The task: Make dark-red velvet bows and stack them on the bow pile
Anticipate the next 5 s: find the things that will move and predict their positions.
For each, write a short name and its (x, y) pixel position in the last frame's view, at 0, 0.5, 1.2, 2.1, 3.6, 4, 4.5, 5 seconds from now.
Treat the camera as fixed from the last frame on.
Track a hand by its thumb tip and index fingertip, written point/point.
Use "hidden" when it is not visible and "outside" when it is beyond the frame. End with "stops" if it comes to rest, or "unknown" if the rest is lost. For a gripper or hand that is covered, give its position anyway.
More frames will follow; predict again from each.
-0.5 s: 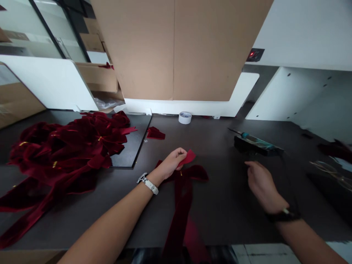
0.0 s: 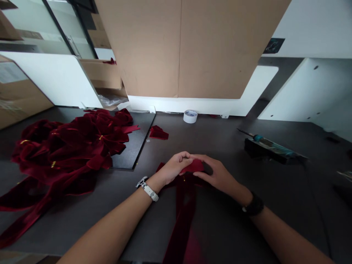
dark-red velvet bow: (185, 183) (185, 183) (185, 183) (185, 183) (185, 183) (189, 178) (199, 177) (200, 181)
short dark-red velvet strip: (193, 166) (195, 161) (197, 161) (198, 163) (211, 153) (207, 170) (201, 164) (202, 166)
left hand: (196, 159)/(192, 161) (196, 164)/(192, 160) (197, 164)/(194, 163) (196, 165)/(196, 166) (197, 176)/(190, 168) (188, 178)/(190, 173) (197, 176)/(195, 169) (198, 179)/(201, 176)
right hand: (193, 172)/(189, 157) (200, 166)/(199, 167) (203, 162)/(205, 164) (202, 164)/(201, 157) (211, 154)/(211, 157) (207, 170)/(203, 165) (201, 165)/(200, 165) (203, 167)/(201, 165)

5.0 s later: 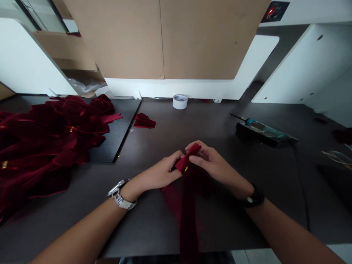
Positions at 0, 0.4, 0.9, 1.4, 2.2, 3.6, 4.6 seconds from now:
dark-red velvet bow: (186, 172) (185, 171) (185, 170) (186, 168) (194, 175) (183, 164) (185, 161)
left hand: (184, 170)/(187, 166) (180, 172)/(186, 165) (186, 174)/(184, 163) (184, 170)/(183, 159) (186, 170)/(191, 165) (186, 159)/(181, 164) (189, 158)/(182, 165)
right hand: (188, 157)/(186, 156) (185, 164)/(186, 165) (186, 162)/(185, 164) (186, 159)/(183, 157) (188, 161)/(182, 151) (185, 163)/(185, 166) (191, 159)/(192, 163)

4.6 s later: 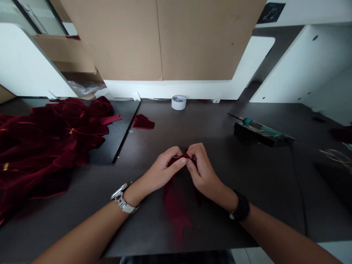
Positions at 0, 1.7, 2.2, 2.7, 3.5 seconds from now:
teal and black glue gun: (261, 132) (261, 132) hidden hidden (234, 149)
dark-red velvet bow: (183, 161) (169, 145) (165, 144) (165, 138) (151, 128)
short dark-red velvet strip: (184, 156) (161, 147) (156, 144) (154, 141) (141, 135)
left hand: (187, 158)/(181, 165) (165, 144)/(159, 146) (160, 141)/(154, 145) (159, 139)/(155, 141) (147, 131)/(146, 133)
right hand: (189, 159)/(190, 163) (243, 134)/(241, 135) unknown

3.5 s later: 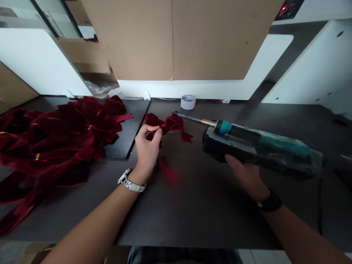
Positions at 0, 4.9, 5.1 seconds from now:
teal and black glue gun: (257, 147) hidden (272, 132)
dark-red velvet bow: (164, 126) (154, 121) (174, 129)
short dark-red velvet strip: (155, 132) (142, 129) hidden
left hand: (161, 129)/(159, 131) (152, 127)/(142, 129) (172, 141)/(171, 145)

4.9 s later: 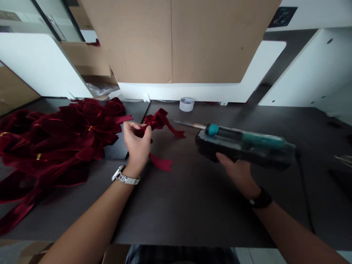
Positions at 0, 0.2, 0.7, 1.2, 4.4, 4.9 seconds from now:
teal and black glue gun: hidden (262, 133) (268, 131) (270, 129) hidden hidden
dark-red velvet bow: (153, 122) (172, 130) (200, 166) (199, 172) hidden hidden
left hand: (151, 128)/(142, 130) (171, 142)/(169, 146) (214, 191)/(207, 186) (204, 178)/(199, 178) (108, 153)/(110, 144) (65, 157)/(64, 162)

